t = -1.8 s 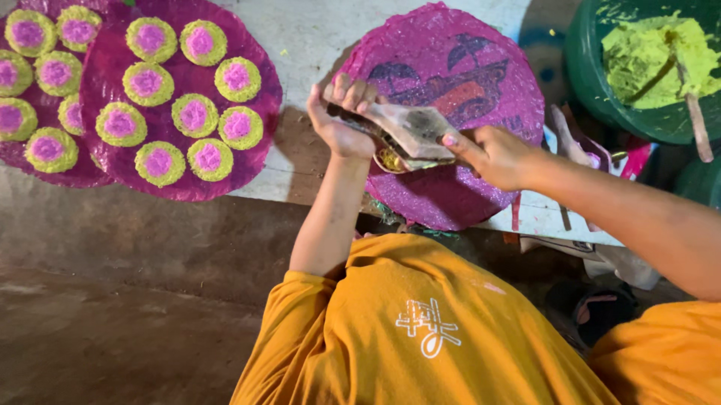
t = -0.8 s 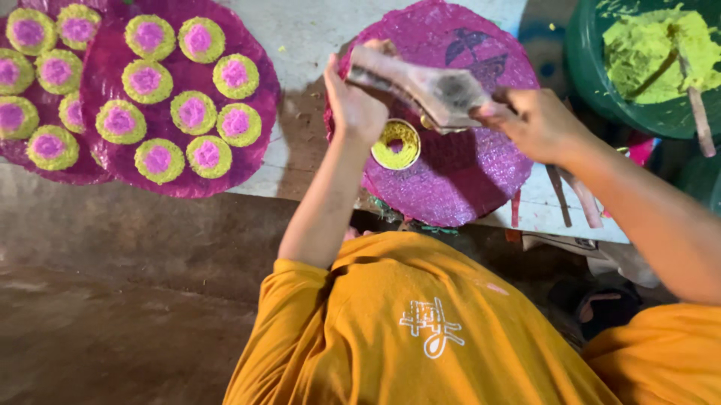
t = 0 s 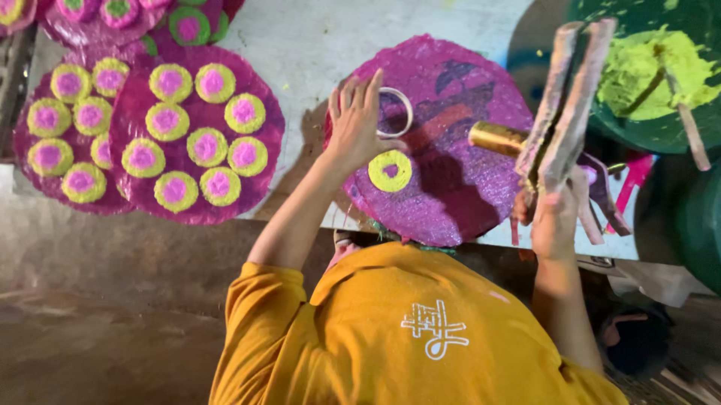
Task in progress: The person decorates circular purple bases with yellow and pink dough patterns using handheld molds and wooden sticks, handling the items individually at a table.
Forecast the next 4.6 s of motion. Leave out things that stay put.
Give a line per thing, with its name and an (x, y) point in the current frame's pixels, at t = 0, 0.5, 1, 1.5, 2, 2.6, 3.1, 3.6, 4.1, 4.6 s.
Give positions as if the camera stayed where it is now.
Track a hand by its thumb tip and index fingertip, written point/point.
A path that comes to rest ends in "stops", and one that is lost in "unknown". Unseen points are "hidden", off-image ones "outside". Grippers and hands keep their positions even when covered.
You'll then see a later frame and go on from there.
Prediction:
wooden press half with brass barrel: (530, 152) (426, 266) (428, 246) (579, 153) (525, 37) (534, 41) (539, 39) (544, 41) (512, 37) (450, 152)
wooden press half with plunger: (567, 141) (475, 315) (563, 316) outside outside outside outside outside outside (495, 96)
white ring mold: (389, 113) (404, 114) stops
wooden stick for yellow dough: (685, 116) (685, 116) (685, 116) (694, 88) (704, 59) (716, 12) (706, 29) (694, 49) (680, 73) (487, 149)
left hand: (408, 150)/(382, 71) (435, 275)/(462, 269) (410, 220)/(432, 212) (571, 176)/(607, 172) (553, 50)/(546, 47) (559, 56)/(555, 51) (567, 54)/(562, 55) (568, 55)/(563, 48) (545, 33)/(537, 6) (471, 157)/(470, 105)
right hand: (564, 200)/(527, 176) (517, 317)/(530, 250) (623, 334)/(586, 320) outside outside outside (675, 40)/(671, 47) (603, 76)/(603, 76) outside/(704, 93) (524, 166)/(526, 159)

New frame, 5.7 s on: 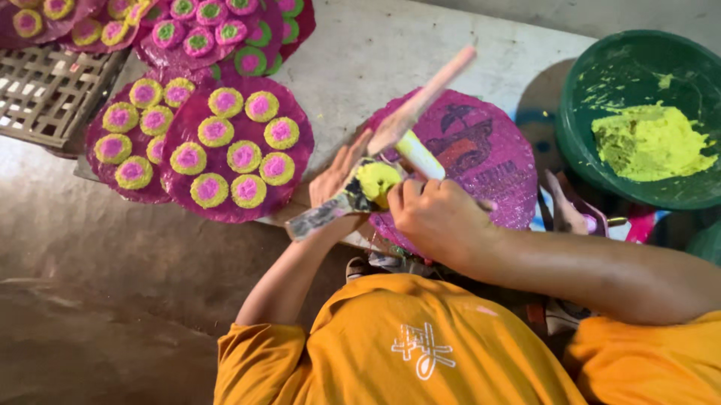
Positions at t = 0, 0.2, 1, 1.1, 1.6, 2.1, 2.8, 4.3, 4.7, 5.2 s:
wooden press half with brass barrel: (370, 186) (342, 180) (329, 176) (355, 170) (409, 151) (358, 140) (417, 215) (523, 194) (515, 191) (407, 226)
wooden press half with plunger: (394, 129) (356, 124) (337, 112) (370, 95) (414, 72) (372, 81) (549, 177) (576, 226) (569, 223) (452, 216)
white ring mold: (393, 140) (393, 140) (393, 140) (393, 140) (393, 140) (393, 140) (393, 140) (395, 186) (404, 192) (412, 205)
wooden stick for yellow dough: (394, 194) (410, 190) (420, 167) (399, 155) (453, 155) (617, 138) (662, 187) stops
left hand: (376, 187)/(363, 133) (364, 168)/(328, 122) (356, 165)/(333, 131) (367, 160)/(344, 128) (416, 149)/(396, 100) (384, 144)/(371, 121) (438, 252)/(453, 224) (381, 211)/(385, 191) (398, 216)/(401, 213) (345, 145)/(397, 130)
right hand: (414, 207)/(412, 191) (466, 216)/(452, 196) (462, 194)/(456, 169) (427, 192)/(417, 165) (471, 191)/(467, 174) (616, 171)/(610, 159) (578, 170)/(575, 90) (511, 267)/(505, 238) (501, 270)/(496, 244) (493, 243)/(451, 261)

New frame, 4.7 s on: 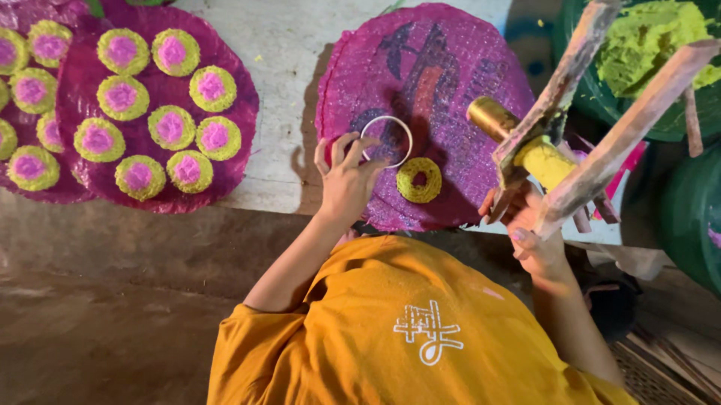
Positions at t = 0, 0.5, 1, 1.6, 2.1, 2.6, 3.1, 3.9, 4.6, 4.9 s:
wooden press half with brass barrel: (526, 137) (404, 201) (390, 146) (396, 132) (418, 154) (533, 143) (525, 141) (411, 120) (411, 120) (491, 92)
wooden press half with plunger: (591, 174) (459, 185) (426, 124) (430, 116) (454, 138) (597, 147) (584, 140) (437, 98) (435, 97) (531, 76)
white ring mold: (386, 142) (397, 157) (397, 157) (397, 157) (397, 157) (399, 153) (413, 111) (447, 53) stops
left hand: (382, 172)/(385, 168) (311, 113)/(382, 81) (294, 70)/(315, 73) (313, 54)/(334, 64) (337, 75)/(379, 82) (398, 184)/(399, 114) (423, 134)/(410, 56) (328, 46)/(349, 60) (339, 31)/(350, 51) (409, 73)/(405, 60)
right hand: (513, 236)/(499, 198) (501, 204)/(450, 221) (470, 142)/(479, 176) (460, 137)/(472, 162) (496, 152)/(490, 182) (633, 187)/(537, 186) (621, 183)/(541, 187) (463, 109)/(479, 148) (465, 107)/(481, 140) (566, 98)/(544, 136)

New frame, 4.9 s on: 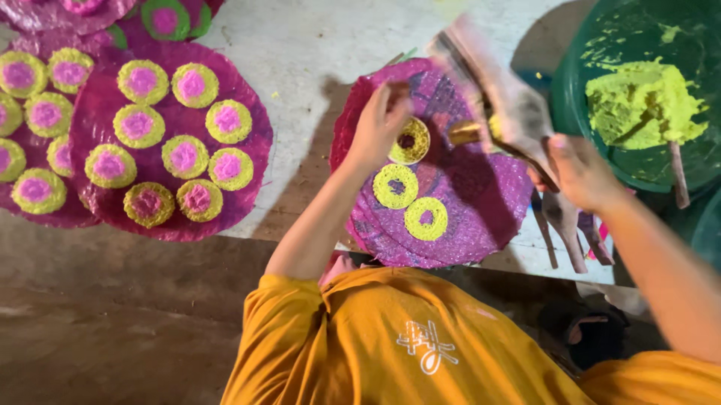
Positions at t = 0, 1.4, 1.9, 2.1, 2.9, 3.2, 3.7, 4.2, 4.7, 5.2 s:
wooden press half with brass barrel: (487, 126) (418, 300) (287, 158) (419, 195) (495, 120) (513, 108) (552, 135) (542, 138) (533, 103) (538, 136)
wooden press half with plunger: (525, 115) (470, 364) (523, 291) (588, 221) (562, 45) (571, 37) (624, 85) (613, 43) outside (608, 73)
wooden stick for yellow dough: (677, 163) (677, 163) (677, 163) (681, 159) (699, 137) (651, 139) (567, 130) (591, 99) (557, 118) (567, 133)
left hand: (411, 103)/(406, 90) (411, 335)/(452, 320) (311, 200)/(324, 189) (408, 212)/(436, 208) (516, 146)/(513, 126) (537, 131)/(537, 116) (567, 152)/(559, 123) (568, 119)/(567, 82) (539, 110)/(531, 45) (551, 141)/(559, 83)
right hand: (557, 138)/(534, 170) (526, 389)/(521, 319) (605, 285)/(603, 266) (678, 187)/(691, 185) outside/(702, 177) (687, 177)/(673, 158) (606, 167)/(603, 163) (641, 147)/(623, 137) (590, 151)/(579, 129) (630, 167)/(620, 158)

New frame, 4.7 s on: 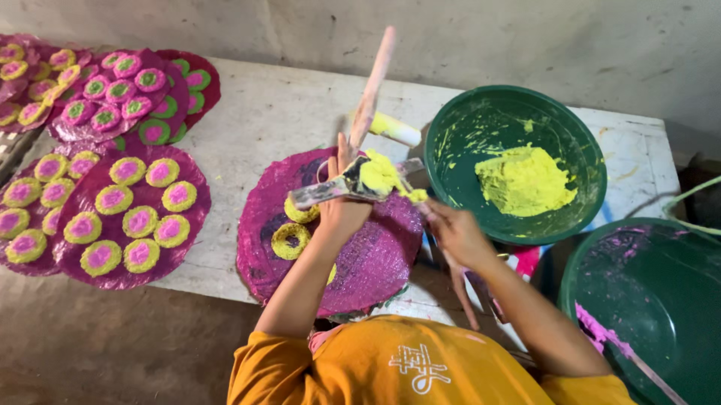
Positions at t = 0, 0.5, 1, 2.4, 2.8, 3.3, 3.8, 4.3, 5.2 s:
wooden press half with brass barrel: (366, 180) (374, 202) (354, 218) (374, 241) (295, 297) (257, 276) (383, 233) (372, 244) (369, 248)
wooden press half with plunger: (365, 118) (406, 157) (390, 172) (424, 191) (302, 310) (300, 273) (411, 249) (399, 263) (398, 265)
white ring mold: (330, 174) (330, 174) (330, 174) (330, 174) (330, 174) (330, 174) (330, 174) (330, 174) (297, 243)
wooden stick for yellow dough: (415, 197) (410, 203) (402, 216) (526, 211) stops
round purple base sheet: (329, 233) (329, 233) (329, 233) (329, 233) (329, 233) (329, 233) (345, 231) (340, 235) (293, 212)
left hand: (374, 185)/(349, 144) (388, 206)/(375, 165) (371, 214)/(363, 181) (377, 271)/(400, 253) (309, 321)/(318, 297) (253, 301)/(281, 265) (289, 211)/(296, 206) (292, 248)/(293, 229) (309, 266)/(286, 207)
right hand: (429, 215)/(422, 201) (439, 218)/(437, 215) (443, 230)/(438, 222) (435, 199)/(426, 144) (311, 325)/(270, 303) (293, 327)/(290, 291) (356, 300)/(369, 275) (351, 309)/(366, 276) (364, 308)/(366, 290)

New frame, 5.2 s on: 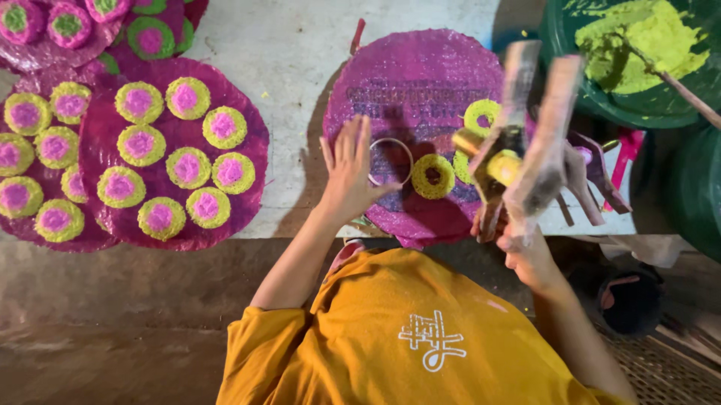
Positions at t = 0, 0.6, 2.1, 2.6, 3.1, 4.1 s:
wooden press half with brass barrel: (492, 161) (406, 164) (462, 133) (511, 128) (401, 142) (366, 113)
wooden press half with plunger: (540, 180) (438, 137) (512, 126) (565, 125) (434, 123) (380, 91)
white ring mold: (389, 163) (374, 176) (380, 164) (372, 122) (367, 133) (367, 133)
left hand: (398, 186)/(361, 116) (320, 101)/(337, 86) (390, 166)/(366, 105) (380, 157)/(355, 89) (300, 69)/(359, 32) (263, 42)/(290, 65)
right hand: (510, 239)/(483, 208) (476, 150)/(472, 194) (544, 154)/(504, 171) (595, 169)/(517, 166) (475, 134)/(465, 178) (407, 100)/(423, 114)

